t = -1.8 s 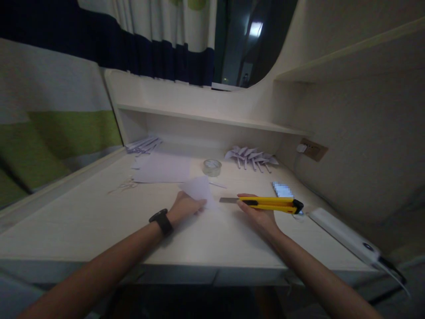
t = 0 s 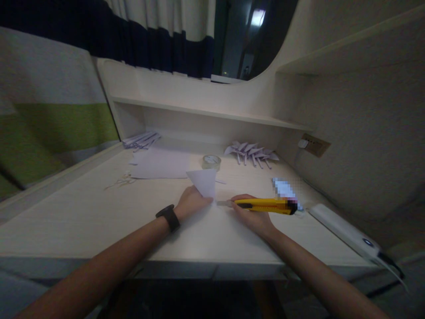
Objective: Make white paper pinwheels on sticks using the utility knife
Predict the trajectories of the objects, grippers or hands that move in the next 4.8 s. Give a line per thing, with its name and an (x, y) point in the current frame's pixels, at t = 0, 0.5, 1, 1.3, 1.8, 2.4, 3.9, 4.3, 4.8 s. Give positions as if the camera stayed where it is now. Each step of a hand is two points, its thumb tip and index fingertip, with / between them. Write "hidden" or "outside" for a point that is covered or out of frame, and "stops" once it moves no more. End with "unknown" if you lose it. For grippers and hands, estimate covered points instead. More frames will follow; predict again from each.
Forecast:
yellow utility knife: (262, 205) (262, 207) (262, 210) (262, 210) (260, 210) (261, 211) (261, 196) (276, 218) (275, 222)
folded white paper square: (205, 182) (206, 182) (203, 182) (203, 182) (203, 183) (206, 180) (206, 208) (217, 200) (218, 198)
right hand: (233, 203)/(232, 202) (233, 204)/(232, 205) (233, 207)/(231, 205) (233, 207)/(231, 205) (231, 207)/(230, 204) (232, 206)/(230, 206) (236, 200)/(237, 197) (240, 215)/(238, 212) (240, 220)/(238, 215)

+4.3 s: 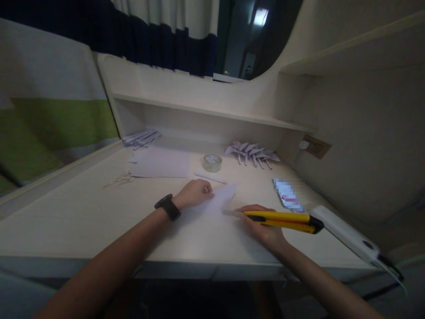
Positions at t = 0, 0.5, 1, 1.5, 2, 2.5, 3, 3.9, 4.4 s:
yellow utility knife: (278, 219) (277, 223) (279, 226) (277, 226) (277, 228) (278, 231) (277, 231) (279, 232) (278, 221)
left hand: (213, 195)/(210, 196) (216, 199)/(211, 195) (215, 208)/(214, 196) (215, 209)/(213, 196) (215, 209)/(213, 196) (217, 209)/(216, 197) (216, 208)/(218, 196) (217, 207)/(218, 195) (211, 213)/(209, 201)
right hand: (242, 216)/(239, 213) (241, 221)/(239, 216) (242, 221)/(238, 217) (241, 220)/(238, 217) (242, 221)/(239, 219) (242, 222)/(239, 220) (241, 223)/(238, 222) (241, 224)/(237, 222) (242, 216)/(241, 212)

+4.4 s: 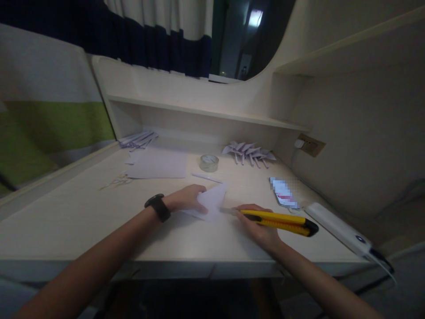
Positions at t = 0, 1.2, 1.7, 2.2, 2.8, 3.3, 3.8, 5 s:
yellow utility knife: (274, 219) (274, 228) (271, 228) (270, 229) (270, 233) (270, 236) (268, 240) (268, 243)
left hand: (208, 212)/(207, 201) (213, 207)/(211, 203) stops
right hand: (239, 214)/(237, 211) (239, 217)/(235, 213) (238, 217)/(235, 216) (238, 216)/(234, 217) (237, 219)/(233, 217) (237, 221)/(232, 217) (235, 222)/(232, 213) (236, 226)/(230, 219)

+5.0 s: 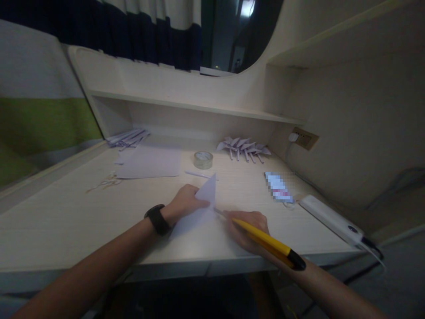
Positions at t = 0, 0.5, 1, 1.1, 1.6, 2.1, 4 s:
yellow utility knife: (263, 238) (263, 238) (263, 235) (265, 235) (266, 233) (285, 229) (267, 208)
folded white paper square: (203, 202) (203, 200) (207, 195) (209, 195) (203, 201) (196, 211) (191, 192)
left hand: (209, 204)/(204, 205) (209, 203)/(205, 203) (212, 203)/(210, 199) (212, 203)/(210, 199) (210, 205)/(206, 204) (198, 216)/(204, 209) (196, 200)/(193, 199)
right hand: (231, 223)/(225, 216) (229, 223)/(224, 216) (230, 220)/(227, 208) (230, 219)/(227, 208) (233, 219)/(228, 215) (240, 213)/(237, 209) (234, 208)/(233, 205)

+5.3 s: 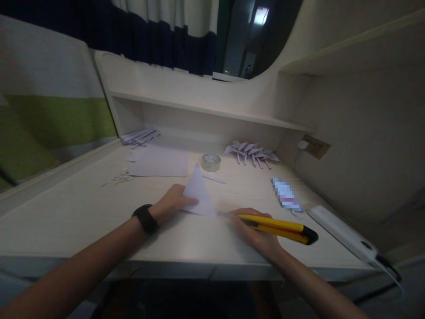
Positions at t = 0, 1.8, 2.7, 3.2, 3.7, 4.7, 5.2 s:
yellow utility knife: (272, 225) (272, 229) (271, 233) (274, 233) (287, 221) (243, 164) (228, 168)
folded white paper square: (199, 193) (208, 185) (206, 188) (206, 181) (203, 180) (200, 174) (200, 181)
left hand: (200, 201)/(198, 202) (210, 203)/(207, 202) (212, 205)/(210, 205) (211, 205)/(212, 202) (213, 201)/(212, 198) (193, 161)/(207, 170) (205, 169)/(208, 175)
right hand: (238, 219)/(234, 216) (236, 220)/(234, 218) (237, 221)/(233, 219) (237, 217)/(234, 213) (246, 209)/(244, 206) (242, 167)/(247, 172) (220, 173)/(220, 183)

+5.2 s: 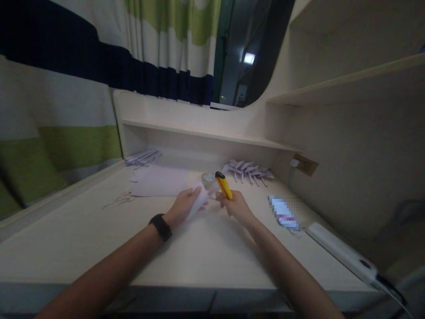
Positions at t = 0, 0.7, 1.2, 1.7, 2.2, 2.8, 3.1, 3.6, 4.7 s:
yellow utility knife: (225, 187) (230, 185) (234, 183) (238, 182) (234, 185) (267, 177) (244, 192) (233, 202) (229, 210)
folded white paper square: (199, 200) (210, 193) (209, 196) (207, 192) (206, 194) (204, 193) (200, 193) stops
left hand: (204, 188)/(206, 194) (211, 197)/(212, 189) (201, 187)/(202, 194) (192, 185)/(192, 183) (200, 190)/(202, 186) (199, 189)/(198, 189) stops
right hand: (218, 192)/(218, 201) (219, 192)/(220, 189) (225, 189)/(227, 193) (224, 194)/(229, 192) (222, 198)/(227, 197) (258, 172)/(250, 175) (231, 185)/(230, 184) (217, 200)/(218, 193) (213, 207)/(215, 199)

